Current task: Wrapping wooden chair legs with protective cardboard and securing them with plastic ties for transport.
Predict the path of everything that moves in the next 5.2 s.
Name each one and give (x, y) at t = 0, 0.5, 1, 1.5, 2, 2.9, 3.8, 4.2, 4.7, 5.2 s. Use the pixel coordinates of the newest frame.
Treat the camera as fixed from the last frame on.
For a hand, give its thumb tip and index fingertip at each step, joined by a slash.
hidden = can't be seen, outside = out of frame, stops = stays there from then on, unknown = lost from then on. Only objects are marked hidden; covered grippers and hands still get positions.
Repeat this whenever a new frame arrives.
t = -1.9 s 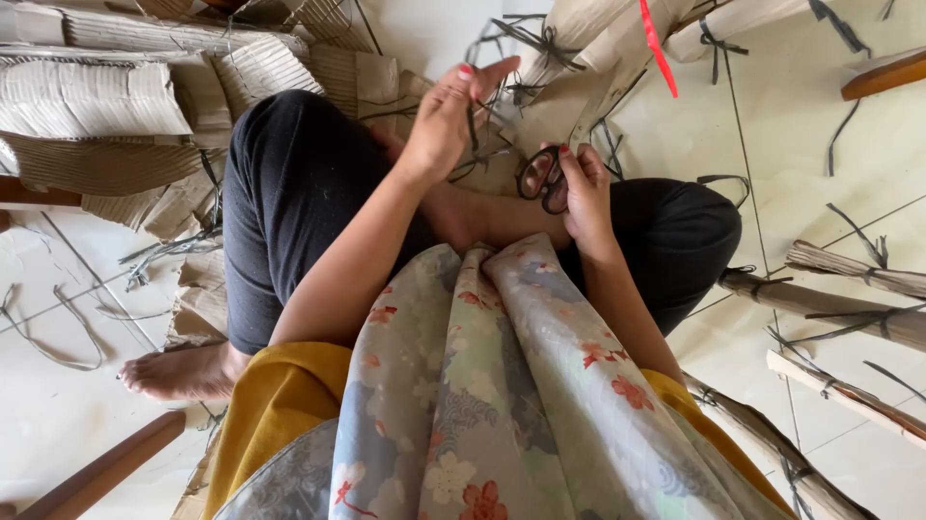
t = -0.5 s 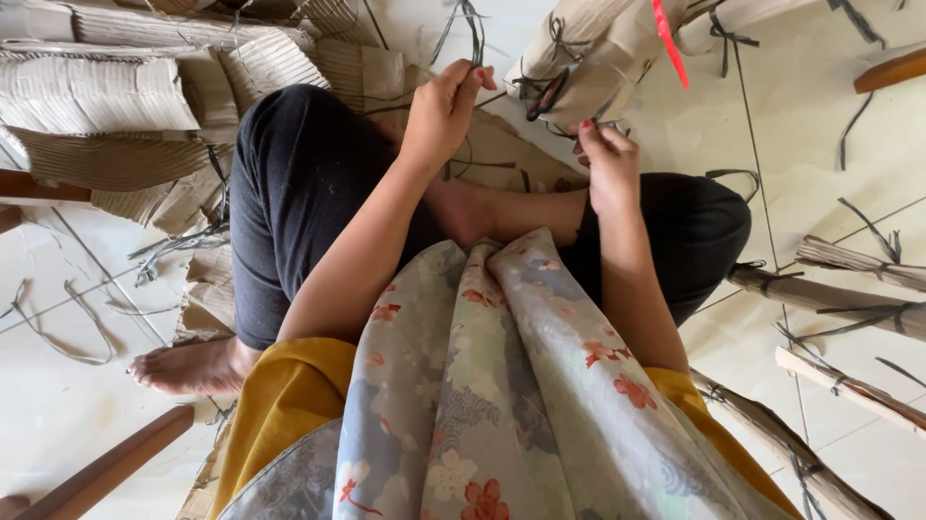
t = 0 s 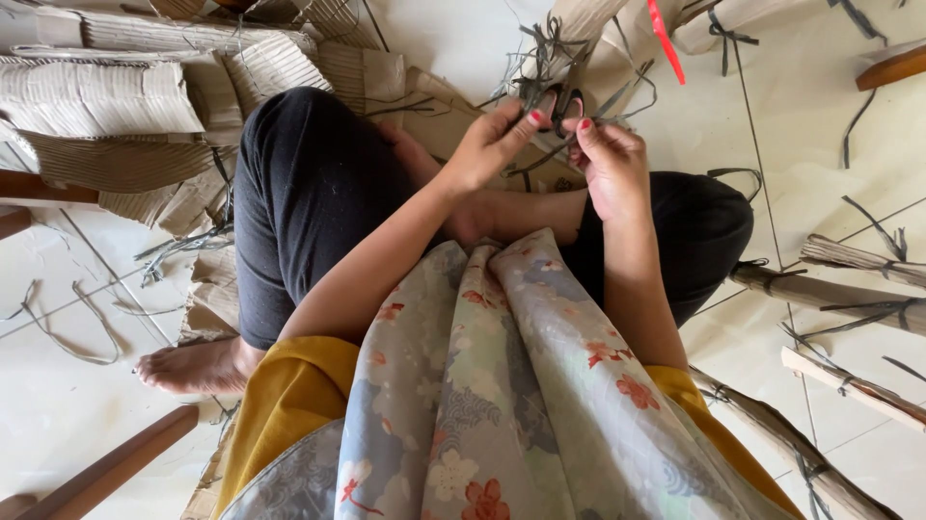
bunch of dark plastic ties: (527, 98) (524, 116) (525, 98) (541, 117) (494, 79) (567, 107) (551, 105) (569, 136) (563, 101) (580, 120)
dark plastic tie: (600, 111) (585, 113) (588, 112) (557, 132) hidden hidden hidden hidden hidden hidden
dark plastic tie: hidden hidden hidden hidden (641, 143) (662, 100) hidden hidden hidden hidden
short dark plastic tie: hidden hidden hidden hidden hidden hidden (614, 152) (594, 144) (664, 99) (784, 65)
left hand: (537, 120)/(547, 130) (541, 139)/(528, 149) (525, 119)/(526, 131) (555, 157)/(538, 146) (510, 96)/(520, 118) (572, 124)/(567, 158) (567, 130)/(553, 152) (586, 164)/(565, 183) (581, 120)/(592, 142) (593, 150)/(595, 174)
right hand: (581, 125)/(568, 126) (597, 109)/(586, 109) (629, 109)/(604, 110) (578, 124)/(558, 132) (511, 181)/(511, 188) (596, 131)/(600, 134) (620, 149)/(630, 139) (595, 149)/(598, 157) (651, 107)/(654, 112) (777, 70)/(778, 66)

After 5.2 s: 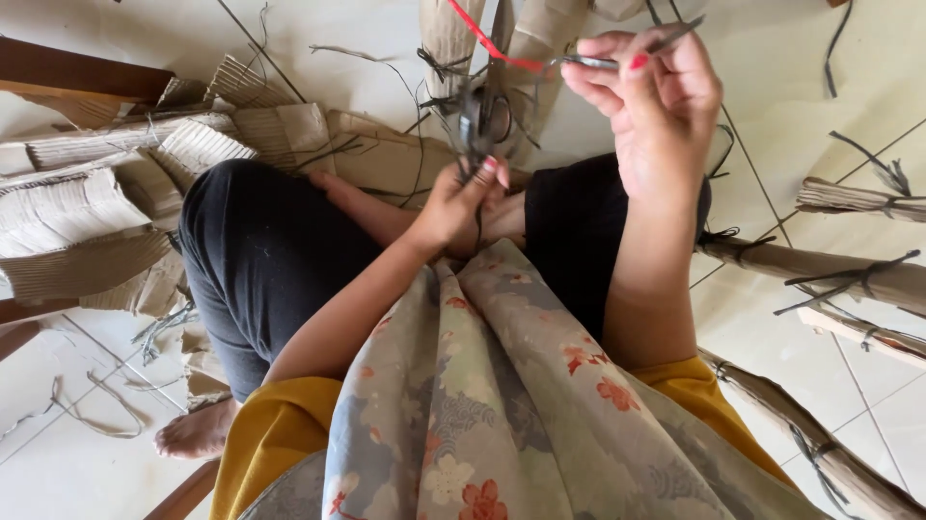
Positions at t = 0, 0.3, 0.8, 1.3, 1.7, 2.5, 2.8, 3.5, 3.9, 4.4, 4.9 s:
black-handled scissors: (495, 79) (495, 79) (488, 89) (492, 122) (515, 110) (549, 108) stops
bunch of dark plastic ties: (473, 137) (422, 131) (394, 138) (393, 149) (372, 132) (113, 2) outside outside (209, 36) (312, 48) (252, 48)
wooden chair with cardboard-covered seat: (450, 32) (450, 32) (450, 32) (450, 32) (450, 32) outside outside outside outside outside outside
short dark plastic tie: (629, 55) (547, 88) hidden hidden hidden hidden hidden hidden hidden hidden hidden
left hand: (492, 165)/(505, 186) (445, 137)/(456, 132) (415, 155)/(433, 150) (418, 178)/(426, 169) (399, 153)/(411, 160) outside outside outside/(168, 13) (302, 5)/(316, 49) (397, 28)/(372, 27) (312, 9)/outside
right hand: (624, 61)/(626, 56) (554, 123)/(551, 122) (480, 147)/(486, 129) (469, 165)/(491, 164) (531, 128)/(539, 128) outside outside outside (454, 33)/outside outside outside

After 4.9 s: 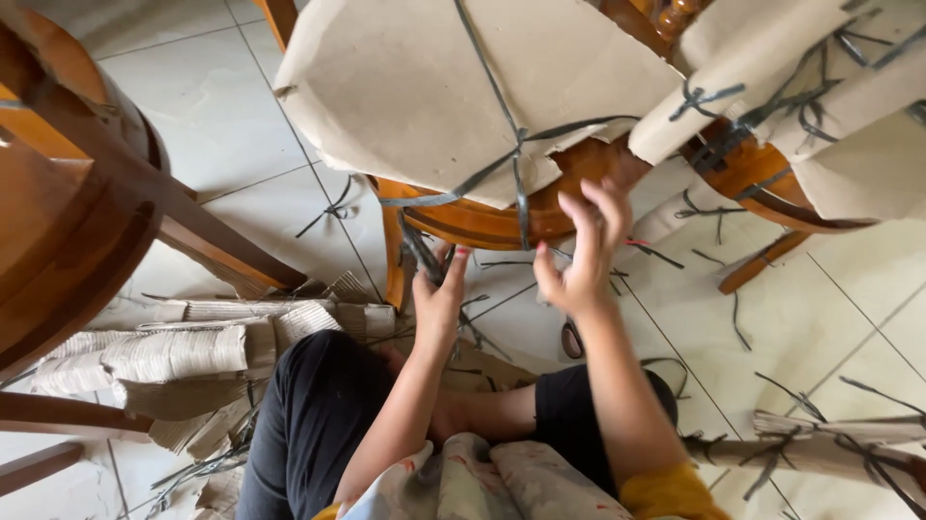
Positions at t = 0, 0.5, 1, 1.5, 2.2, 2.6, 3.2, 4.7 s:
bunch of dark plastic ties: (425, 257) (384, 219) (405, 230) (419, 245) (465, 277) (462, 356) (488, 351) (417, 300)
wooden chair with cardboard-covered seat: (470, 108) (417, 91) (433, 93) (416, 74) (449, 140) (455, 196) stops
beige cardboard leg wrap: (537, 285) (537, 285) (537, 285) (537, 285) (537, 285) (537, 285) (548, 285) (477, 280)
left hand: (464, 245)/(456, 233) (430, 243)/(404, 230) (434, 255)/(421, 248) (454, 259)/(432, 259) (484, 290)/(460, 274) (468, 380)/(453, 358) (485, 368)/(481, 351) (432, 323)/(416, 304)
right hand: (546, 242)/(559, 197) (491, 212)/(503, 178) (518, 211)/(532, 175) (545, 190)/(547, 151) (465, 312)/(496, 286) (500, 361)/(506, 341) (522, 328)/(533, 314) (495, 278)/(510, 252)

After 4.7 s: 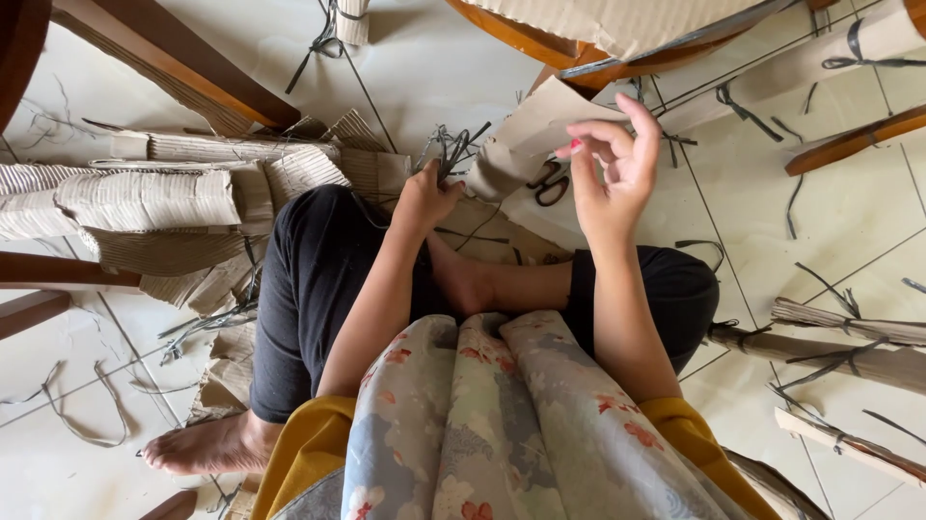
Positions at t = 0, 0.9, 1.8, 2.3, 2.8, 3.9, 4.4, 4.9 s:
bunch of dark plastic ties: (446, 156) (451, 172) (435, 182) stops
beige cardboard leg wrap: (528, 137) (553, 120) (553, 120) (553, 120) (553, 120) (554, 106) (557, 96) (552, 92)
long dark plastic tie: hidden (479, 157) (608, 166) (610, 153) (602, 126) (571, 115) (539, 91) (508, 62)
left hand: (461, 186)/(440, 161) (463, 197)/(474, 180) (539, 188)/(541, 212) (560, 161)/(555, 139) (522, 117)/(519, 115) (521, 108)/(523, 109) (527, 93)/(537, 69) (512, 63)/(529, 57)
right hand: (581, 140)/(617, 103) (467, 158)/(471, 169) (654, 161)/(645, 141) (595, 161)/(586, 162) (601, 120)/(599, 116) (581, 109)/(616, 81) (529, 102)/(568, 77) (543, 92)/(577, 71)

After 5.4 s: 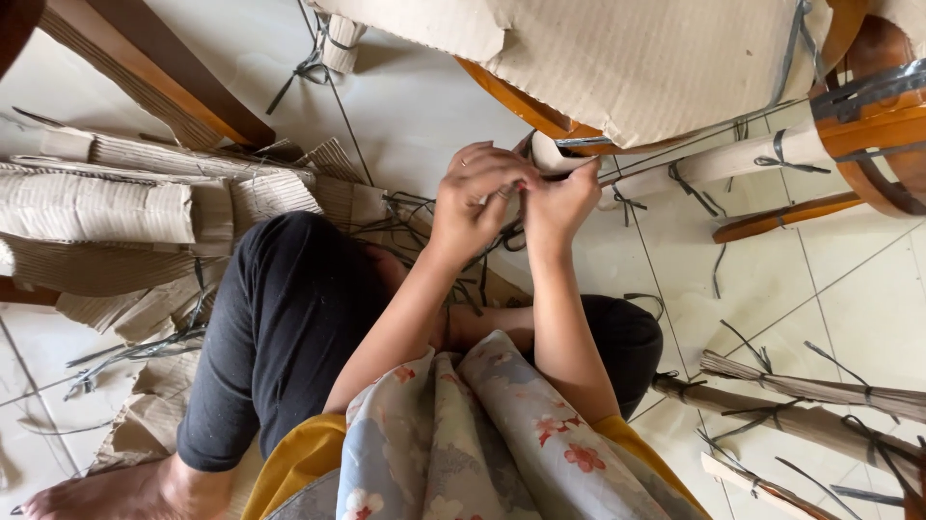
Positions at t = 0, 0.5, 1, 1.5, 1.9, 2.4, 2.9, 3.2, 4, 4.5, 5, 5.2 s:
long dark plastic tie: (524, 162) (570, 180) (575, 197) (564, 184) (555, 175) (551, 178) (528, 167) (526, 146) (548, 162) (541, 164) (530, 153) (526, 151)
left hand: (524, 175)/(538, 188) (547, 176)/(563, 175) (561, 186)/(572, 190) (561, 186)/(557, 192) (551, 165)/(556, 153) (553, 184)/(549, 185) (512, 145)/(518, 155) (517, 130)/(520, 143) (526, 152)/(521, 140) (535, 162)/(538, 164) (542, 176)/(529, 180) (535, 170)/(536, 174)
right hand: (530, 160)/(569, 149) (552, 195)/(584, 168) (559, 210)/(559, 208) (566, 187)/(564, 195) (571, 186)/(555, 190) (568, 192)/(563, 190) (533, 189)/(539, 196) (523, 178)/(518, 191) (554, 179)/(560, 194) (551, 182)/(560, 196) (521, 159)/(527, 177) (520, 158)/(533, 161)

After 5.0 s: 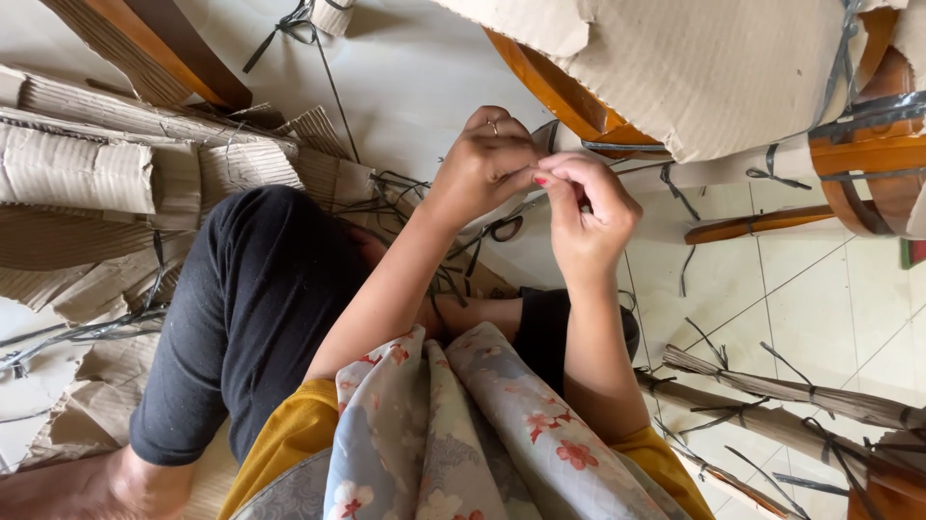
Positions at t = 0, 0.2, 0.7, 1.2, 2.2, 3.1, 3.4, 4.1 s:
left hand: (558, 175)/(541, 177) (551, 168)/(549, 172) (547, 151)/(547, 161) (534, 142)/(540, 138) (536, 174)/(523, 121) (551, 176)/(523, 117) (534, 182)/(512, 139) (527, 154)/(505, 140)
right hand: (542, 156)/(547, 176) (542, 156)/(555, 160) (553, 163)/(550, 169) (560, 164)/(545, 160) (564, 166)/(551, 172) (565, 172)/(561, 168) (558, 177)/(547, 173) (570, 184)/(575, 181)

